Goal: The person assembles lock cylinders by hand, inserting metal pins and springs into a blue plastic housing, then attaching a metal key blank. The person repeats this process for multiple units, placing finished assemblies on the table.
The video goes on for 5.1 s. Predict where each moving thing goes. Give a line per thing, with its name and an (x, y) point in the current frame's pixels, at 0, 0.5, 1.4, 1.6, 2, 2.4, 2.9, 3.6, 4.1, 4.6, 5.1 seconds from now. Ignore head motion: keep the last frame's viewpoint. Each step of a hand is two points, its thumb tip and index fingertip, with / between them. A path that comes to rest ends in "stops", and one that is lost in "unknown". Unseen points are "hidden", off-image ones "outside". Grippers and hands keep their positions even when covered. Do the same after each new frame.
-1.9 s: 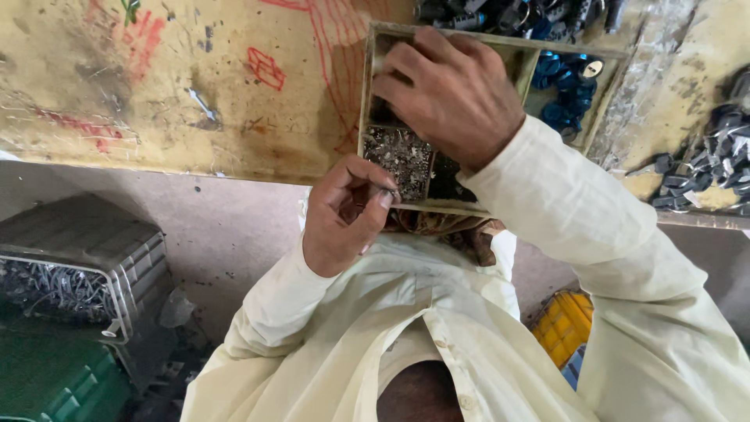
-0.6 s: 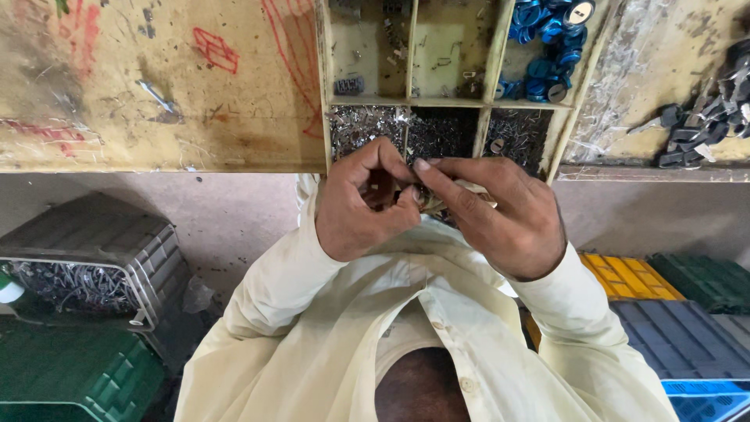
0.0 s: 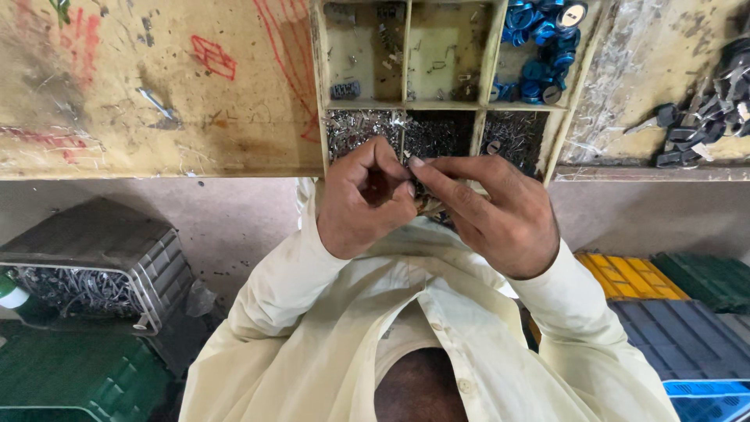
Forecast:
grey lock cylinder plug: (420, 189) (461, 183) (460, 178) (464, 171) (455, 176) (455, 200) (461, 210) (464, 195) (472, 180) (471, 207) (451, 194)
blue lock cap: hidden hidden hidden (515, 116) (471, 168) (459, 200) (475, 210) (471, 197) (474, 183) (475, 208) (458, 193)
black-headed keys on a ring: hidden hidden hidden hidden hidden hidden hidden hidden (646, 107) (543, 188) (499, 191)
left hand: (412, 193)/(393, 182) (446, 211)/(449, 179) (445, 198)/(463, 167) (454, 192)/(473, 149) (441, 195)/(465, 162) (448, 215)/(460, 185) (467, 231)/(479, 196) (464, 211)/(477, 184) (462, 197)/(478, 170) (465, 218)/(481, 197) (444, 206)/(455, 187)
right hand: (448, 188)/(421, 165) (456, 184)/(474, 168) (539, 87)/(562, 83) (517, 126)/(546, 128) (482, 179)/(504, 169) (476, 206)/(481, 196) (635, 113)/(648, 102) (658, 106)/(672, 93) (626, 116)/(674, 105) (526, 206)/(562, 189) (489, 214)/(506, 192)

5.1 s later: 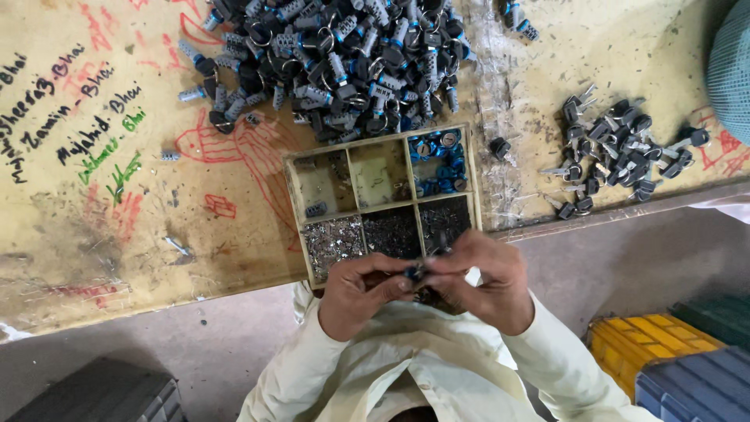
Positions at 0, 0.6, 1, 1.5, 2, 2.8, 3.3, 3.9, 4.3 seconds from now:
grey lock cylinder plug: (405, 273) (508, 215) stops
blue lock cap: (414, 273) (463, 238) (497, 214) stops
black-headed keys on a ring: (431, 263) (499, 192) (492, 202) stops
left hand: (403, 283)/(409, 268) (347, 266)/(336, 251) (340, 267)/(332, 260) (343, 285)/(334, 271) (346, 279)/(349, 264) (367, 266)/(366, 253) (390, 270)/(397, 260) (396, 277)/(400, 265) (392, 280)/(392, 268)
right hand: (433, 281)/(435, 262) (501, 210)/(504, 193) (390, 252)/(390, 239) (393, 265)/(388, 249) (390, 266)/(380, 253) (395, 267)/(394, 249) (423, 267)/(422, 258) (422, 265)/(434, 258) (448, 243)/(450, 237)

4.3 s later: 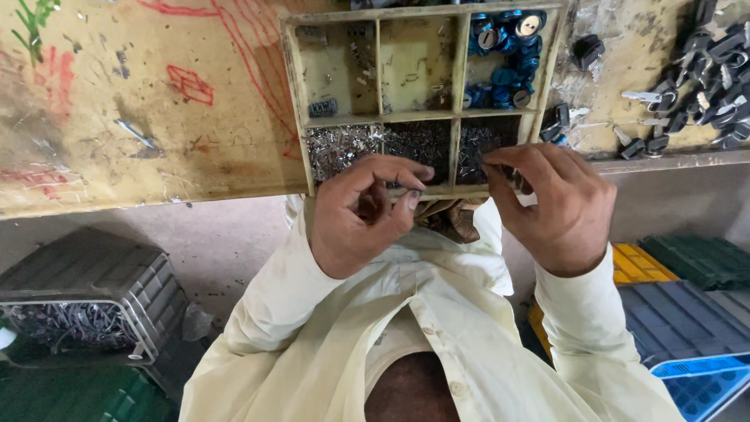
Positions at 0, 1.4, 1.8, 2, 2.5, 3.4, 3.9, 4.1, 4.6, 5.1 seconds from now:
grey lock cylinder plug: (322, 108) (322, 108) (322, 108) (322, 108) (354, 90) (413, 197) (408, 203) (403, 203) hidden hidden
left hand: (407, 206)/(410, 191) (412, 202)/(413, 193) (362, 227)/(360, 209) (311, 201)/(318, 184) (302, 192)/(290, 177) (389, 214)/(371, 205) (392, 218)/(373, 211) (394, 215)/(372, 206) (422, 199)/(429, 182) (448, 242)/(460, 190)
right hand: (486, 168)/(493, 160) (436, 197)/(430, 192) (380, 217)/(365, 210) (330, 193)/(306, 183) (346, 123)/(325, 94) (420, 202)/(409, 186) (418, 207)/(407, 191) (416, 207)/(403, 195) (427, 188)/(449, 173) (456, 191)/(479, 178)

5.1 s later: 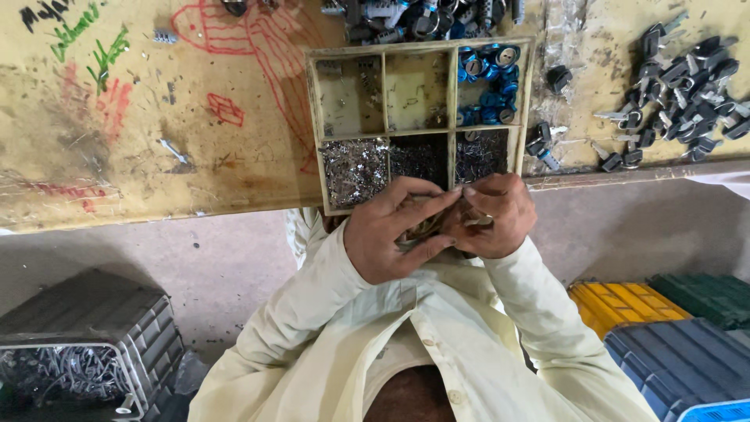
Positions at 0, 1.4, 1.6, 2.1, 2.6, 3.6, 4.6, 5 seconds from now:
left hand: (447, 243)/(455, 194) (287, 132)/(278, 129) (290, 133)/(279, 133) (291, 139)/(282, 139) (295, 143)/(284, 141) (285, 136)/(276, 136) (270, 134)/(260, 130) (412, 237)/(414, 190)
right hand: (454, 207)/(472, 192) (554, 147)/(574, 156) (552, 151)/(575, 158) (553, 153)/(573, 165) (554, 156)/(575, 165) (541, 153)/(566, 159) (533, 150)/(559, 154) (447, 202)/(473, 207)

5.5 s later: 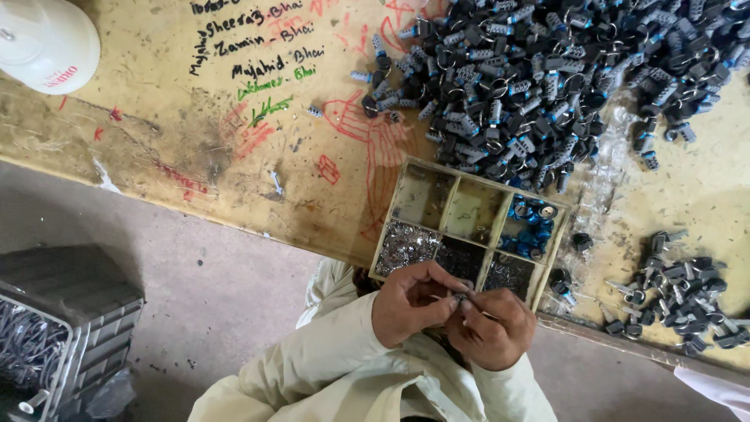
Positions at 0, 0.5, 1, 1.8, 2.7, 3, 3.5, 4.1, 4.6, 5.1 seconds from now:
grey lock cylinder plug: hidden hidden hidden (586, 307) (586, 307) (553, 320) (494, 344) (480, 305) (470, 275) hidden
grey lock cylinder plug: (459, 298) (458, 294) (467, 292) (501, 308) (479, 355) (490, 332) (482, 320) (463, 316) (447, 312) hidden
blue lock cap: hidden hidden hidden (582, 302) (582, 302) (553, 316) (501, 341) (485, 310) (472, 286) hidden
blue lock cap: hidden hidden hidden (500, 306) (486, 359) (497, 336) (489, 323) hidden hidden hidden
black-headed keys on a ring: (559, 281) (559, 281) (559, 281) (559, 281) (559, 281) (566, 292) (511, 333) (493, 319) (470, 309) hidden
left hand: (447, 307)/(456, 290) (449, 305)/(460, 289) (459, 301)/(473, 286) (492, 311)/(509, 294) (468, 373)/(491, 345) (482, 344)/(499, 323) (477, 332)/(490, 317) (468, 340)/(484, 334) (459, 332)/(454, 310) (425, 275)/(428, 265)
right hand: (452, 303)/(466, 307) (528, 267)/(533, 263) (546, 252)/(549, 244) (508, 323)/(520, 307) (500, 359)/(499, 348) (569, 308)/(573, 295) (515, 331)/(536, 322) (516, 337)/(522, 331) (483, 323)/(496, 310) (465, 281)/(469, 268)

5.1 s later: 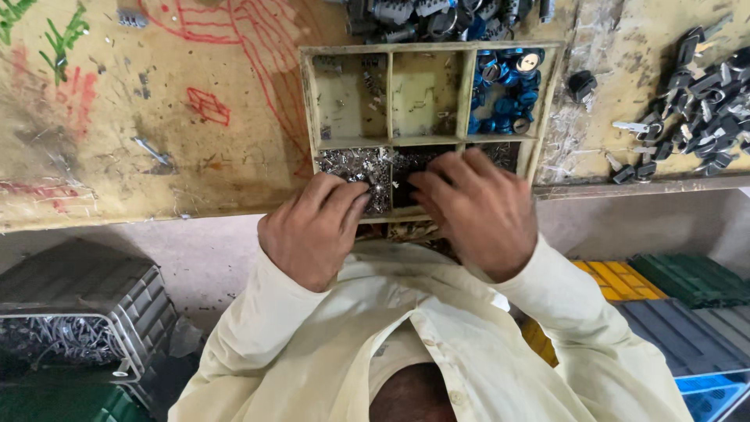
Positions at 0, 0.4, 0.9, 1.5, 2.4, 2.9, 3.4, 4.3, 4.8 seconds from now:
left hand: (364, 203)/(361, 190) (358, 207)/(349, 194) (355, 213)/(352, 199) (359, 251)/(368, 241) (425, 227)/(433, 206) (416, 230)/(418, 212) (402, 231)/(406, 215) (417, 219)/(413, 202) (423, 221)/(427, 205)
right hand: (415, 191)/(415, 175) (430, 199)/(428, 190) (426, 203)/(430, 195) (430, 203)/(431, 193) (450, 234)/(451, 221) (440, 221)/(449, 207) (435, 200)/(442, 187) (441, 205)/(449, 201) (480, 189)/(484, 182)

